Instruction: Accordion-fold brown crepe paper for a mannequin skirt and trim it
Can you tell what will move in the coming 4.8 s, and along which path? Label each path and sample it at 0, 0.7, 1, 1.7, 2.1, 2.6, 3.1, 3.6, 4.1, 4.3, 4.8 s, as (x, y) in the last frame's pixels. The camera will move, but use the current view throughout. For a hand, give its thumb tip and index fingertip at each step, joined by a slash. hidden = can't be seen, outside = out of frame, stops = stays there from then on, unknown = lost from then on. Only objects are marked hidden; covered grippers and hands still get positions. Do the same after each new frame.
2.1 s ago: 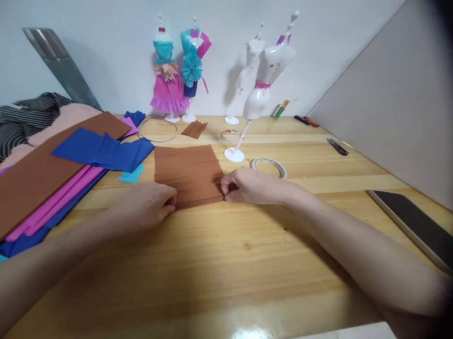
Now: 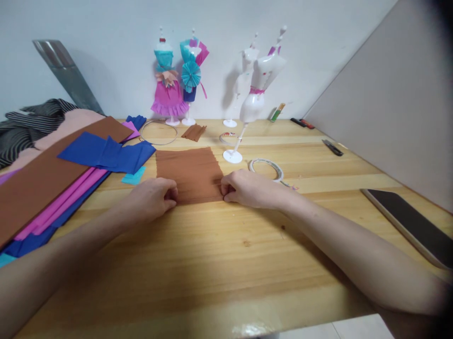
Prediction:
large brown pleated crepe paper: (190, 175) (191, 175) (192, 176) (196, 179) (197, 179) (197, 179) (195, 174) (194, 173) (192, 165) (192, 170) (192, 173)
left hand: (171, 202)/(172, 202) (170, 201)/(173, 202) (170, 201)/(172, 203) (170, 201)/(173, 202) (170, 201)/(172, 203) (170, 198)/(170, 206) (171, 196)/(170, 200) (173, 195)/(171, 201) (167, 175)/(168, 182) (170, 185)/(167, 194) (170, 192)/(167, 202)
right hand: (231, 197)/(229, 199) (232, 195)/(230, 201) (231, 196)/(231, 203) (235, 198)/(234, 208) (236, 200)/(236, 209) (233, 200)/(235, 207) (232, 191)/(233, 195) (231, 188)/(233, 190) (225, 173)/(224, 179) (224, 185)/(224, 190) (228, 191)/(227, 196)

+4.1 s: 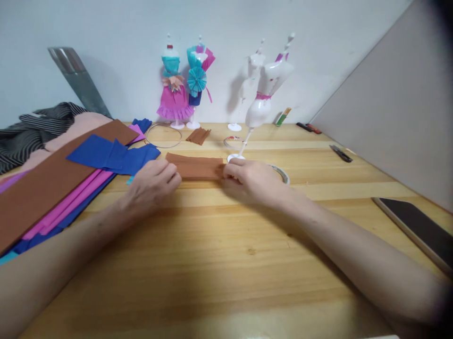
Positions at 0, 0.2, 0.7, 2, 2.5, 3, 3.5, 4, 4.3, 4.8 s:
large brown pleated crepe paper: (197, 169) (196, 173) (196, 176) (196, 179) (196, 179) (199, 181) stops
left hand: (172, 178)/(172, 185) (174, 188)/(172, 197) (174, 196)/(171, 205) (174, 202)/(177, 202) (172, 201)/(173, 205) (174, 201)/(179, 202) stops
right hand: (230, 178)/(229, 183) (229, 190)/(228, 195) (233, 196)/(231, 201) (234, 199)/(230, 200) (233, 197)/(233, 204) (234, 202)/(234, 209) stops

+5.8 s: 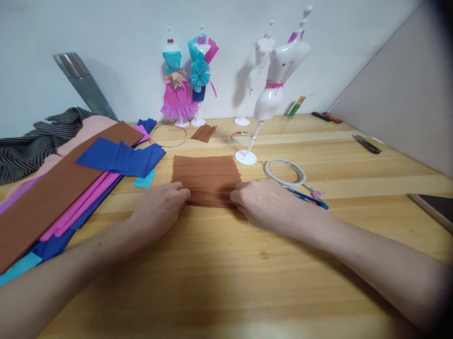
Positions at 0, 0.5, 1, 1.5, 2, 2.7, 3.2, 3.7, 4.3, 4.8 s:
left hand: (182, 198)/(182, 208) (182, 200)/(183, 207) (181, 202)/(185, 203) (181, 200)/(181, 204) (182, 196)/(181, 207) (178, 194)/(187, 196) (188, 196)/(189, 201) (192, 194)/(187, 202) (190, 198)/(185, 205) (157, 200)/(157, 204)
right hand: (244, 201)/(244, 209) (245, 201)/(245, 209) (245, 201)/(245, 209) (246, 201)/(245, 208) (247, 198)/(247, 206) (245, 187)/(242, 195) (242, 191)/(242, 199) (242, 193)/(243, 202) (244, 199)/(245, 206) (245, 199)/(247, 207)

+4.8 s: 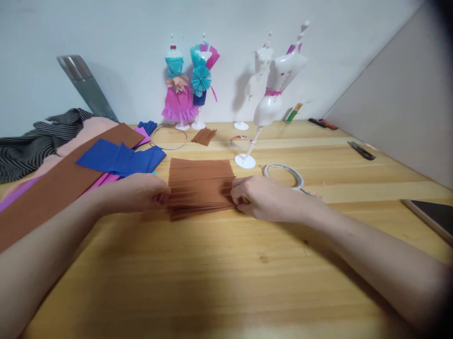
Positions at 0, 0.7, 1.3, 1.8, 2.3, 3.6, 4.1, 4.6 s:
left hand: (157, 202)/(157, 206) (172, 209)/(158, 212) (175, 208)/(176, 195) (175, 214)/(188, 187) (161, 201)/(172, 187) (152, 194)/(148, 203) (191, 212)/(192, 206) (191, 207)/(188, 212)

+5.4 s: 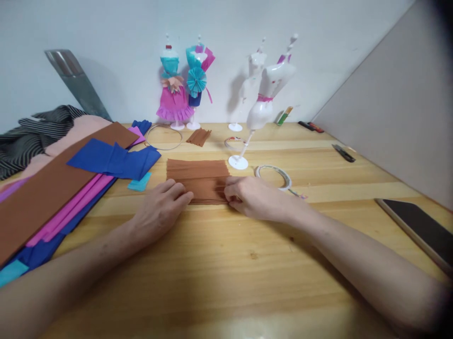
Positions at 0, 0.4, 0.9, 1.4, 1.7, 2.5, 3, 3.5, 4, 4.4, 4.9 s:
left hand: (186, 200)/(188, 201) (187, 201)/(190, 199) (186, 199)/(185, 203) (182, 195)/(180, 204) (178, 194)/(179, 204) (172, 197)/(170, 206) stops
right hand: (236, 200)/(237, 208) (235, 200)/(235, 208) (235, 200)/(234, 207) (232, 199)/(231, 207) (230, 197)/(228, 204) (231, 199)/(228, 206) (231, 199)/(227, 202) (229, 198)/(222, 198) (231, 199)/(223, 200) (231, 199)/(228, 201) (227, 195)/(229, 203)

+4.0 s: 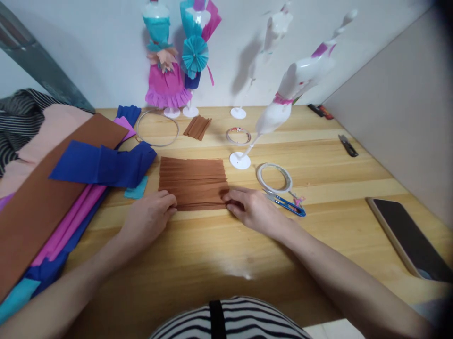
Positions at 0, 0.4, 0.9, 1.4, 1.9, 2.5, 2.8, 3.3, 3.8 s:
left hand: (171, 207)/(171, 213) (172, 206)/(174, 209) (171, 207)/(173, 209) (171, 207)/(172, 211) (171, 207)/(174, 208) (169, 205)/(169, 211) (166, 204)/(172, 213) (175, 204)/(177, 208) (181, 202)/(185, 200)
right hand: (232, 204)/(224, 204) (232, 203)/(228, 205) (229, 201)/(230, 208) (233, 206)/(230, 213) (233, 206)/(229, 212) stops

